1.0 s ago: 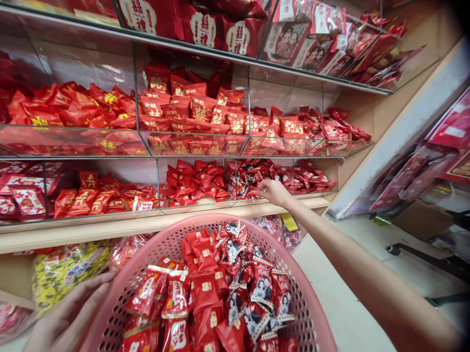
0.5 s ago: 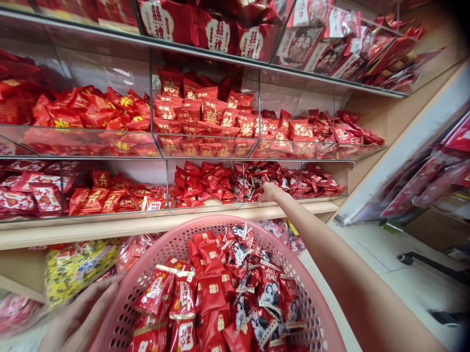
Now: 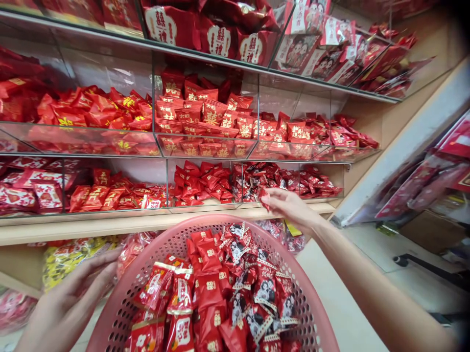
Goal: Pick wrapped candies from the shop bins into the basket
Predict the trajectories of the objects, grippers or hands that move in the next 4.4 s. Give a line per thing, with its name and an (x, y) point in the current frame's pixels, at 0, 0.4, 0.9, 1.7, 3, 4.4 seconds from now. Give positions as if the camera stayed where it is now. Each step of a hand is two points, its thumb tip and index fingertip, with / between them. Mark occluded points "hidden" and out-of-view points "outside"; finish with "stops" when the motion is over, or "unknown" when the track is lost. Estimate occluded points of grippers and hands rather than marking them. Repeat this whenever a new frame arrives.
red candy packet with couple picture: (264, 198) (237, 275) (236, 273) (276, 254) hidden hidden
red candy packet with couple picture: hidden hidden hidden hidden (250, 179) (241, 267)
right hand: (261, 198)/(259, 195) (239, 264)/(232, 271) (239, 269)/(248, 281) (279, 246)/(278, 250) (250, 174)/(247, 178) (266, 254)/(262, 264)

